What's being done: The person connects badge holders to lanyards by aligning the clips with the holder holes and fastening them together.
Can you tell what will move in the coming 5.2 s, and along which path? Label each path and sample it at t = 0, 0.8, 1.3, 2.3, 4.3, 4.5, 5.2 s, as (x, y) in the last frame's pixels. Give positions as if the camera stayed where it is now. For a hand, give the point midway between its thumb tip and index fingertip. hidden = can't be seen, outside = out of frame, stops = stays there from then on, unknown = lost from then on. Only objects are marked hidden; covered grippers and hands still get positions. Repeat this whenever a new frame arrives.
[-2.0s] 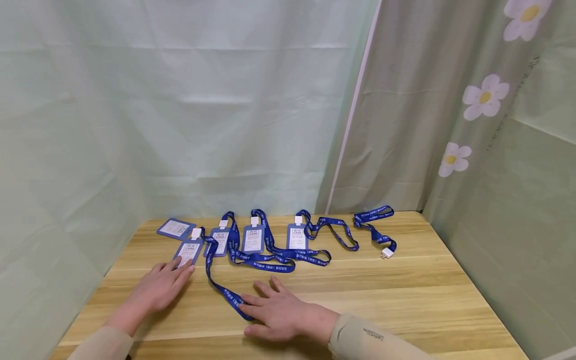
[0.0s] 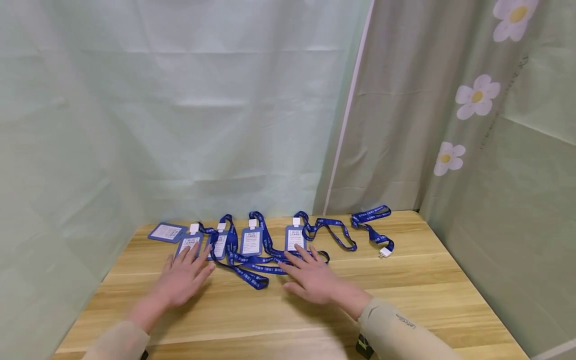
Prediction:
blue lanyard with white clip: (371, 228) (371, 228) (371, 228) (371, 230) (424, 237) (433, 246) (414, 272)
left hand: (201, 257) (275, 294) (324, 308) unknown
right hand: (272, 275) (363, 266) (385, 255) (381, 257) (444, 183) (418, 190) (345, 282)

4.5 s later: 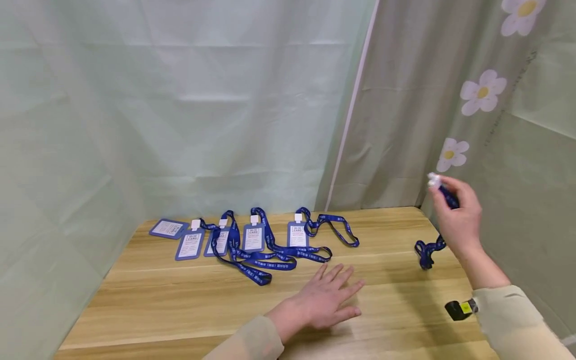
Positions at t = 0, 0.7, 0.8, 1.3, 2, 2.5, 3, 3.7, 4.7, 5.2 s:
blue lanyard with white clip: (438, 243) (418, 268) (415, 269) (413, 269) stops
blue badge holder: (168, 229) (168, 229) (168, 229) (168, 229) (168, 229) (168, 229) (168, 229) (169, 228) (163, 231) (153, 241)
left hand: (354, 298) (336, 307) unknown
right hand: (423, 186) (348, 278) (345, 278) (341, 283) stops

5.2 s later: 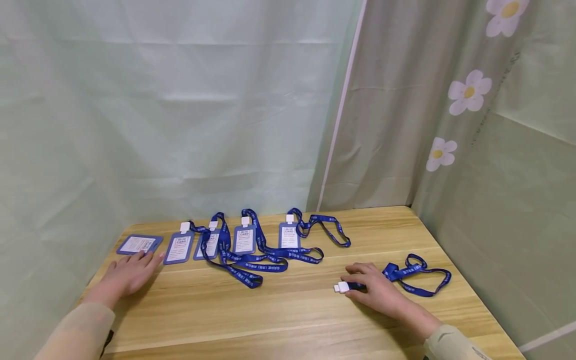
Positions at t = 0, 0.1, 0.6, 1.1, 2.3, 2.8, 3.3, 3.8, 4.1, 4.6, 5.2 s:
blue badge holder: (140, 245) (138, 247) (135, 263) (151, 277) (181, 289) (190, 295) (222, 306) (260, 307) stops
left hand: (143, 254) (141, 257) (144, 275) (166, 292) (161, 293) (169, 303) (199, 313) (238, 312) stops
right hand: (334, 286) (334, 286) (334, 287) (335, 286) (334, 286) (335, 286) (334, 286) (334, 286) (334, 287) (322, 301) (322, 301)

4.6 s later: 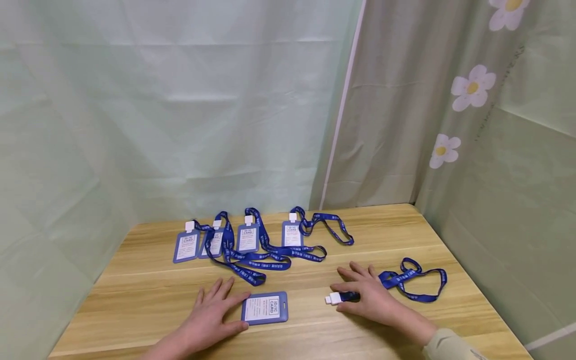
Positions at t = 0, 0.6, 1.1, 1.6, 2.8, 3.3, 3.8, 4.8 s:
blue lanyard with white clip: (399, 279) (398, 279) (393, 281) (387, 286) (382, 288) stops
blue badge holder: (265, 308) (265, 308) (270, 307) (275, 307) hidden (277, 308) stops
right hand: (325, 299) (325, 299) (317, 300) (308, 303) (300, 303) stops

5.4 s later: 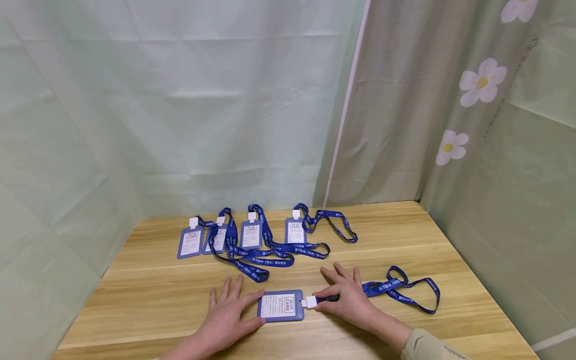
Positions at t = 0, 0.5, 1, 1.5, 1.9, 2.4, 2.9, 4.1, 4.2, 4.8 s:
blue lanyard with white clip: (385, 286) (385, 286) (385, 286) (385, 286) (385, 286) (385, 286) (385, 286) (385, 286) (385, 286) (363, 290)

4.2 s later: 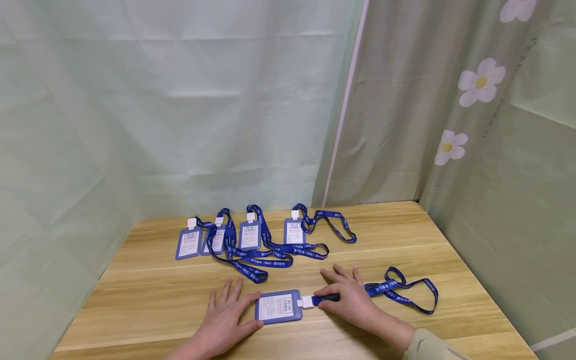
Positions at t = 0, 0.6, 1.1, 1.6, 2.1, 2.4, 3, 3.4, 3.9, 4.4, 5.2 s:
blue lanyard with white clip: (383, 287) (362, 291) (362, 291) (363, 294) (368, 276) (371, 280) (369, 278) (375, 269) (371, 265) (372, 255) (362, 225)
blue badge holder: (278, 307) (271, 307) (268, 305) (273, 306) (300, 305) (304, 306) (321, 297) (337, 288) (344, 286) (354, 266) (350, 241)
left hand: (253, 309) (246, 311) (241, 316) (245, 332) (277, 337) (275, 336) (303, 332) (326, 324) (321, 323) (312, 316) (333, 291)
right hand: (307, 302) (338, 292) (354, 290) (360, 309) (362, 291) (365, 292) (361, 298) (366, 287) (348, 298) (353, 279) (351, 250)

